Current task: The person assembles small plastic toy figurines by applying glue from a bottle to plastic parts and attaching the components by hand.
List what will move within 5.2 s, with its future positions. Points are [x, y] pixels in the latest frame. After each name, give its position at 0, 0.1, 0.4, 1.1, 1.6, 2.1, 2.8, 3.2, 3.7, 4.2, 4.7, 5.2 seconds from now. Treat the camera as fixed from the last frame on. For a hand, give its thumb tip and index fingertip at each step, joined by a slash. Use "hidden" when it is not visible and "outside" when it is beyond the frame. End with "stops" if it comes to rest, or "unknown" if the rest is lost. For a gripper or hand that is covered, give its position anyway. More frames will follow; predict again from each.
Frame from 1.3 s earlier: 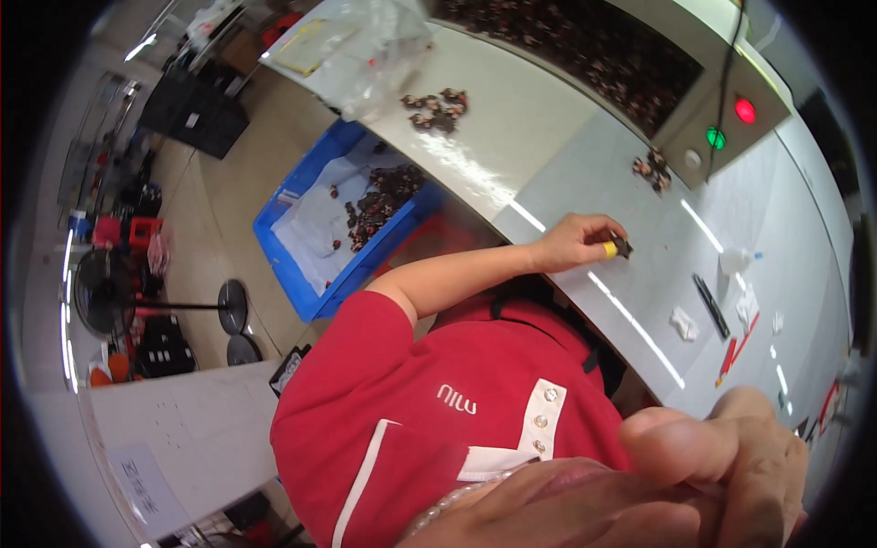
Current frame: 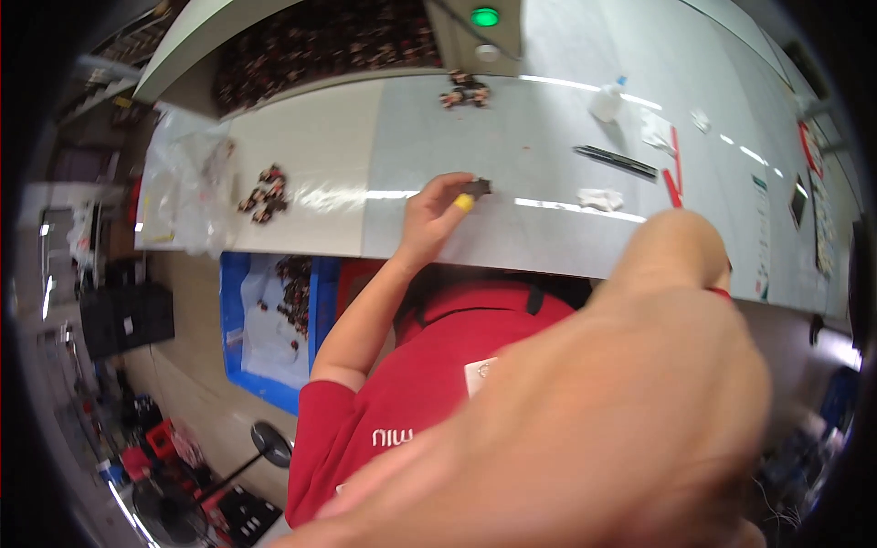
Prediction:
small dark toy figurine: [478, 186] [473, 189] [480, 191] [475, 192] [514, 179] [517, 183] [530, 125] [547, 108] [554, 113] [505, 139] [472, 169] [462, 192]
left hand: [467, 204]/[470, 180] [464, 205]/[467, 181] [466, 204]/[470, 184] [465, 208]/[469, 184] [496, 189]/[500, 166] [508, 196]/[510, 174] [407, 278]/[401, 264] [430, 275]/[426, 259] [469, 267]/[467, 250] [425, 259]/[431, 244] [437, 196]/[440, 197] [440, 216]/[441, 218]
right hand: outside outside [775, 305]/[721, 365] [609, 182]/[585, 209] [534, 172]/[525, 159] [527, 195]/[517, 172] [534, 141]/[532, 131] [549, 125]/[550, 112] [553, 126]/[555, 115] [511, 157]/[509, 142] [480, 181]/[474, 166] [472, 204]/[466, 189]

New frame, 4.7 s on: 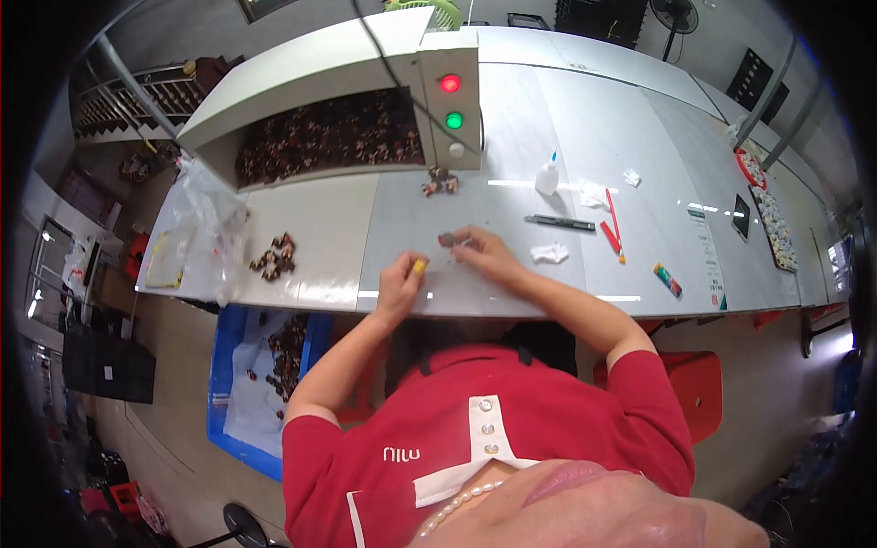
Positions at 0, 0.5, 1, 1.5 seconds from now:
small dark toy figurine: [448, 240] [441, 257] [442, 260] [443, 263]
left hand: [421, 261]/[423, 263] [423, 278]/[423, 282] [426, 278]/[425, 281] [429, 295]/[424, 270]
right hand: [455, 248]/[450, 238] [448, 265]/[444, 256] [449, 269]/[446, 259] [451, 272]/[447, 263]

